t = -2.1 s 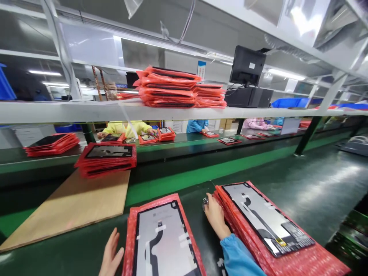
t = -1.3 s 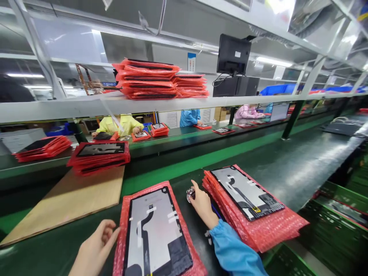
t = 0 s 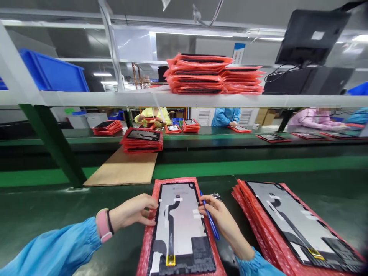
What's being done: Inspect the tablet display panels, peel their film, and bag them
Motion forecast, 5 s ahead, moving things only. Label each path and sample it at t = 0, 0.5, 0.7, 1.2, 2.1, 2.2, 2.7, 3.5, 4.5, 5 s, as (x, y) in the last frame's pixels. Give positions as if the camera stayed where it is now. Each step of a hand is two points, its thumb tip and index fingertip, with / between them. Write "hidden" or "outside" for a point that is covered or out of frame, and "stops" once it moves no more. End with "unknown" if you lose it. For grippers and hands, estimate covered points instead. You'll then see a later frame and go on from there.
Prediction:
blue pen: (210, 218) (208, 220) (208, 219) (249, 196) (215, 203) (217, 204) (222, 212) (232, 196) (232, 200) (232, 203)
tablet display panel: (179, 226) (179, 223) (183, 222) (176, 186) (176, 183) (176, 184) (173, 188) (178, 189) (190, 188) (193, 182)
left hand: (161, 207)/(159, 203) (166, 202)/(163, 200) (175, 204)/(173, 193) (162, 169)/(160, 159) (159, 164)/(156, 156) (159, 164)/(155, 156) (157, 166)/(150, 155) (161, 169)/(157, 158) (172, 191)/(187, 183) (166, 191)/(169, 193)
right hand: (202, 204)/(200, 201) (203, 206)/(201, 200) (202, 207)/(201, 202) (233, 190)/(229, 174) (198, 190)/(206, 205) (200, 190)/(207, 206) (198, 194)/(208, 209) (201, 179)/(198, 180) unknown

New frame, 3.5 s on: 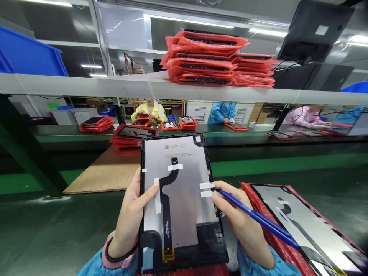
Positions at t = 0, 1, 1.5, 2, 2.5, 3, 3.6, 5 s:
blue pen: (256, 216) (257, 223) (257, 227) (250, 232) (243, 238) (257, 246) (249, 247) (261, 228)
tablet display panel: (179, 201) (195, 200) (198, 193) (188, 192) (171, 186) (156, 201) (163, 214) (189, 207)
left hand: (159, 179)/(153, 162) (174, 209)/(195, 199) (167, 211)/(171, 216) (137, 170)/(139, 169) (120, 169)/(122, 169) (110, 172)/(112, 175) (114, 177)/(129, 170) (148, 229)/(135, 202)

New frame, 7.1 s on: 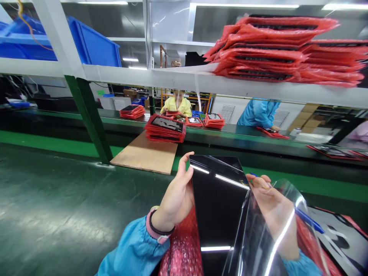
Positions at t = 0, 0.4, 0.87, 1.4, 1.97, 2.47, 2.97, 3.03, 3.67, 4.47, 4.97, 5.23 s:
blue pen: (299, 212) (292, 205) (278, 198) (241, 200) (259, 213) (251, 208) (276, 240) (269, 241) (251, 247) (267, 249) (329, 252) (336, 248)
tablet display panel: (224, 219) (223, 219) (226, 219) (210, 235) (207, 234) (198, 224) (135, 214) (135, 214) (138, 203) stops
tablet display panel: hidden hidden hidden hidden hidden (207, 232) (207, 232) (207, 232) (207, 232) (212, 233) (220, 195) (224, 186)
red bubble wrap bag: (185, 245) (185, 245) (185, 245) (185, 245) (185, 245) (212, 269) (132, 226) (132, 227) (149, 204) stops
left hand: (193, 164)/(192, 153) (191, 162)/(193, 152) (191, 162)/(195, 154) (176, 203)/(173, 202) (183, 194)/(175, 196) (180, 190)/(177, 177) (131, 192)/(133, 181) (131, 191)/(133, 181) (187, 213)/(184, 208) (200, 208)/(197, 197) (204, 177)/(202, 170) (205, 164)/(202, 159)
right hand: (260, 188)/(270, 184) (255, 180)/(259, 175) (245, 183)/(253, 172) (223, 193)/(226, 186) (245, 198)/(243, 195) (243, 194)/(240, 194) (254, 213)/(235, 216) (244, 218)/(233, 228) (218, 238)/(235, 256) (226, 231)/(231, 240) (288, 205)/(268, 203) (273, 202)/(252, 193)

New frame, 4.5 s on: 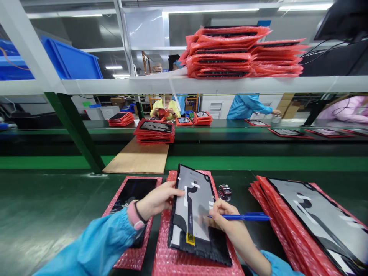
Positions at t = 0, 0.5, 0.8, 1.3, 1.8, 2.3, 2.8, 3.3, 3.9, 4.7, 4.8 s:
blue pen: (241, 217) (279, 207) (280, 201) (246, 181) (249, 185) (252, 189) (264, 195) (230, 196) (246, 193) (256, 195) (252, 196)
tablet display panel: (197, 213) (198, 180) (199, 170) (193, 164) (206, 161) (210, 161) (216, 159) (191, 151) (184, 161) (192, 173) (193, 176)
left hand: (186, 195)/(184, 187) (185, 167)/(184, 162) (183, 155)/(182, 152) (180, 154)/(180, 150) (194, 169)/(209, 164) (196, 175)/(202, 177) (182, 152)/(179, 157) (157, 149)/(157, 147) (149, 151)/(150, 154) (154, 151)/(159, 160) (152, 151)/(160, 161)
right hand: (208, 209)/(216, 218) (251, 178)/(239, 180) (238, 177)/(225, 173) (216, 163)/(218, 167) unknown

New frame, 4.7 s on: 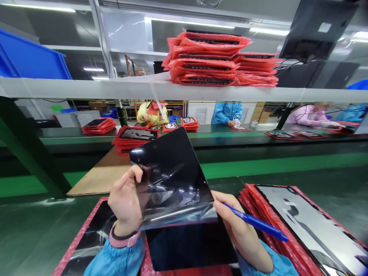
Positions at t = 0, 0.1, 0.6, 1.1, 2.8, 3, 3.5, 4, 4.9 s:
blue pen: (254, 222) (251, 226) (241, 240) (226, 235) (283, 215) (282, 212) (261, 193) (254, 185) (247, 181)
tablet display panel: (177, 201) (178, 205) (181, 205) (176, 198) (220, 216) (221, 213) (204, 216) (206, 218) (206, 220)
left hand: (128, 172)/(135, 184) (125, 173)/(137, 185) (128, 182)/(139, 194) (130, 192)/(147, 199) (187, 243)/(156, 195) (187, 241)/(167, 197) (150, 204)/(167, 165) (169, 183)/(169, 159) (177, 185)/(170, 161)
right hand: (212, 202)/(213, 217) (208, 207)/(206, 213) (198, 228)/(199, 195) (201, 231)/(202, 215) (253, 195)/(275, 197) (251, 195)/(275, 197) (233, 174)/(243, 168) (227, 174)/(234, 167) (224, 171)/(233, 163)

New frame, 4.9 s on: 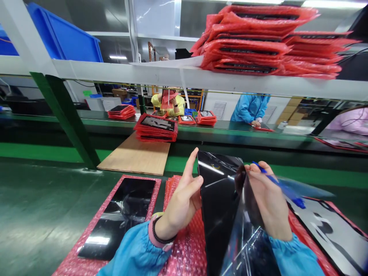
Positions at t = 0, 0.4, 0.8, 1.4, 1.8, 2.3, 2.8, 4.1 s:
blue pen: (279, 185) (267, 190) (232, 199) (244, 202) (250, 206) (260, 218) (248, 247) (262, 243)
tablet display panel: (227, 215) (225, 227) (199, 249) hidden hidden (102, 264) (115, 255) (115, 255)
red bubble wrap bag: (187, 245) (187, 245) (187, 245) outside outside (105, 259) (113, 257) (113, 257)
left hand: (203, 175)/(194, 151) (186, 166)/(189, 154) (167, 208)/(162, 216) (161, 208)/(154, 216) (150, 216)/(154, 201) (107, 217)/(114, 206) (123, 205)/(123, 196) (192, 216)/(192, 192)
right hand: (251, 170)/(262, 163) (238, 175)/(247, 171) (216, 191)/(222, 188) (232, 190)/(231, 194) (238, 194)/(236, 193) (241, 195)/(238, 193) (216, 225)/(219, 228) (228, 225)/(228, 227)

